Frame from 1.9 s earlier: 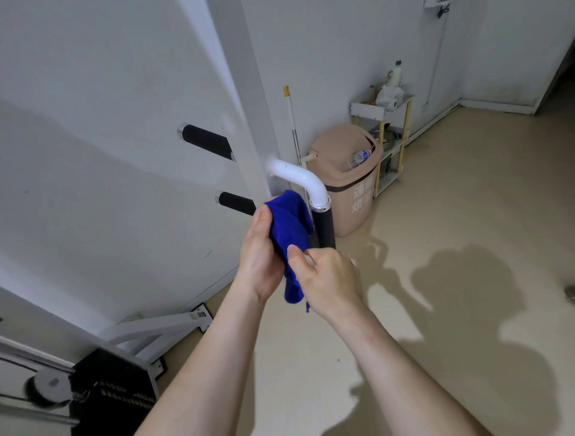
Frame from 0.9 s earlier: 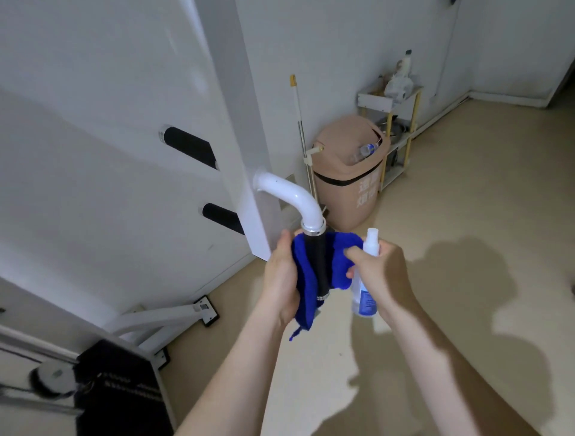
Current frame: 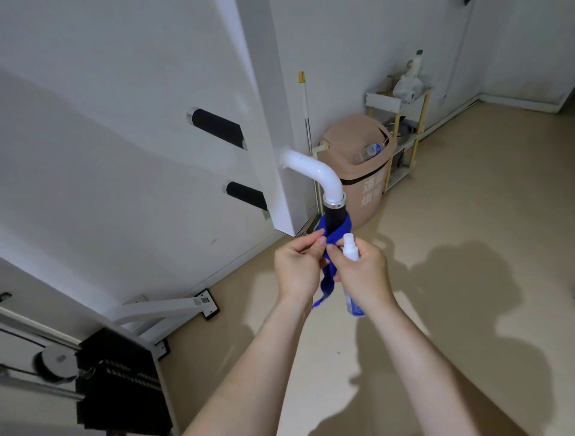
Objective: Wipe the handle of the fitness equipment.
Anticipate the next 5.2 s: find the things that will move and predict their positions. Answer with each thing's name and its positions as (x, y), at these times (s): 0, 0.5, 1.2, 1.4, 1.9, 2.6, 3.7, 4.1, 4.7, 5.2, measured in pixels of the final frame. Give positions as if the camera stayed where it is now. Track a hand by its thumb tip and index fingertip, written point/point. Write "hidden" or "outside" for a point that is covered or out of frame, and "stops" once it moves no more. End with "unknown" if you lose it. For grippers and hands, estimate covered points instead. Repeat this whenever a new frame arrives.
blue towel: (332, 247) (336, 291) (248, 329) (189, 318) (177, 264) (187, 211) (238, 198) (220, 223) (258, 185) (251, 221)
small disinfectant spray bottle: (351, 277) (357, 291) (255, 310) (214, 295) (197, 260) (216, 261) (262, 226) (262, 224) (270, 220) (269, 222)
left hand: (321, 245)/(325, 235) (326, 264)/(331, 267) (247, 289)/(244, 306) (198, 268)/(198, 283) (160, 229)/(173, 240) (179, 205)/(186, 175) (243, 202)/(243, 190) (228, 208)/(240, 208) (262, 179)/(259, 181) (276, 182)/(263, 192)
right hand: (330, 246)/(335, 256) (335, 266)/(346, 279) (239, 244)/(244, 299) (212, 232)/(204, 278) (195, 210)/(182, 242) (224, 215)/(208, 241) (247, 208)/(258, 235) (244, 208)/(257, 234) (251, 205)/(264, 231) (251, 206)/(264, 235)

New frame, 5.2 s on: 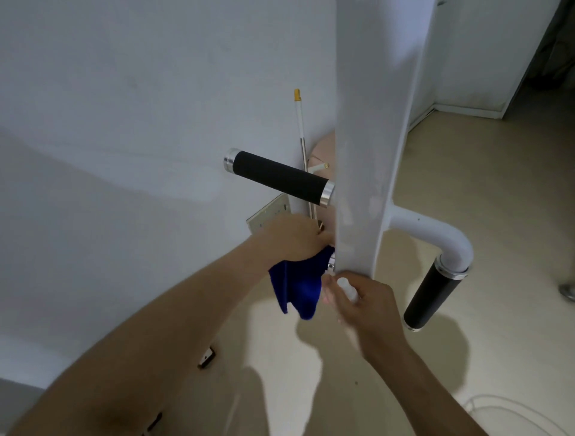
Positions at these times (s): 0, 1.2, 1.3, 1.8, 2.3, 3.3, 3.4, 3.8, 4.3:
blue towel: (301, 280) (278, 315) (272, 319) (204, 243) (261, 226) (257, 235) (247, 231) (257, 192) (238, 167)
small disinfectant spray bottle: (349, 292) (270, 282) (269, 299) (264, 294) (312, 271) (299, 275) (299, 282) (319, 283) (327, 278)
left hand: (328, 228)/(310, 241) (261, 275)/(274, 288) (255, 283)/(265, 284) (171, 218)/(188, 208) (319, 170)/(312, 177) (299, 191)/(297, 197) (290, 213)/(301, 207) (256, 205)/(285, 183) (223, 158)/(238, 151)
right hand: (328, 276)/(338, 306) (231, 216)/(256, 265) (222, 215)/(246, 264) (241, 193)/(235, 259) (300, 169)/(284, 237) (307, 165)/(280, 233) (298, 175)/(279, 248) (308, 191)/(304, 254) (321, 183)/(306, 251)

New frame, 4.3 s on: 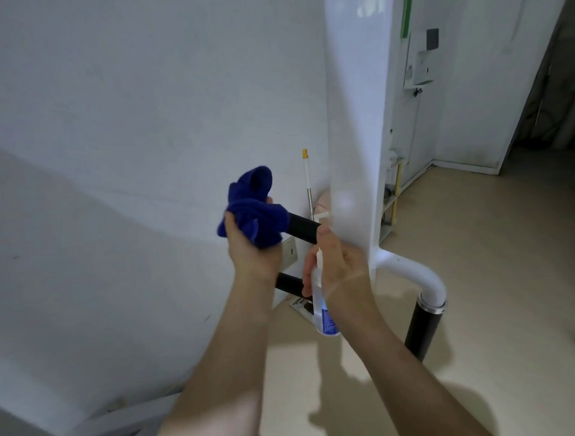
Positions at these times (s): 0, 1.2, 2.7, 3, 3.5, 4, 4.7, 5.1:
blue towel: (256, 211) (325, 243) (268, 198) (319, 206) (331, 324) (322, 270) (281, 290) (445, 413)
small disinfectant spray bottle: (323, 297) (353, 284) (357, 288) (354, 291) (382, 306) (449, 271) (483, 293) outside
left hand: (246, 205)/(257, 199) (313, 260)/(321, 225) (235, 186)/(238, 195) (324, 208)/(322, 201) (306, 265)/(317, 273) (313, 194)/(325, 216) (241, 248)/(255, 258) (387, 323)/(389, 340)
right hand: (319, 224)/(308, 276) (356, 218)/(339, 257) (351, 221)/(343, 263) (333, 240)/(336, 267) (346, 271)/(351, 264) (382, 204)/(376, 223) (451, 215)/(432, 254) (464, 359)/(475, 414)

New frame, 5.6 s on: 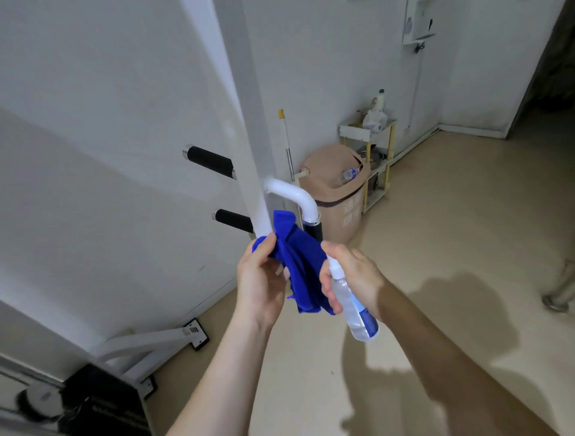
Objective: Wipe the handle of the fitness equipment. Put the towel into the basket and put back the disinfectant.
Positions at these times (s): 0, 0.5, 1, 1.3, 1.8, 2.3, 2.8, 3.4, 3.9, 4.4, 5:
blue towel: (301, 263) (316, 299) (321, 315) (327, 334) (337, 368) (398, 427) outside outside outside outside outside
small disinfectant spray bottle: (351, 303) (370, 295) (380, 285) (371, 313) outside outside outside outside outside outside outside
left hand: (279, 237)/(276, 245) (318, 282)/(324, 284) (315, 243)/(326, 251) (320, 299)/(330, 284) (284, 406)/(282, 401) outside outside outside outside outside outside
right hand: (322, 243)/(331, 285) (338, 266)/(337, 256) (340, 258)/(327, 250) (330, 278)/(333, 290) (419, 382)/(418, 389) outside outside outside outside outside outside

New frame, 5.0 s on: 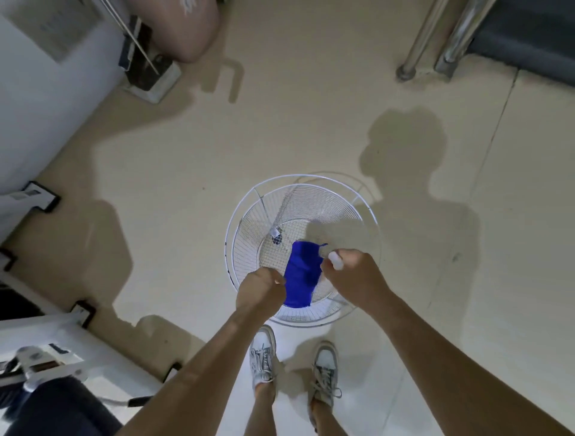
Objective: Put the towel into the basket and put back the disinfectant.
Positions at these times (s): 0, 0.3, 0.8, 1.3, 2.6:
small disinfectant spray bottle: (337, 263) (360, 289) outside hidden outside
left hand: (272, 283)/(281, 280) (360, 326)/(354, 274) outside unknown
right hand: (333, 260)/(345, 272) (344, 251)/(338, 255) outside unknown

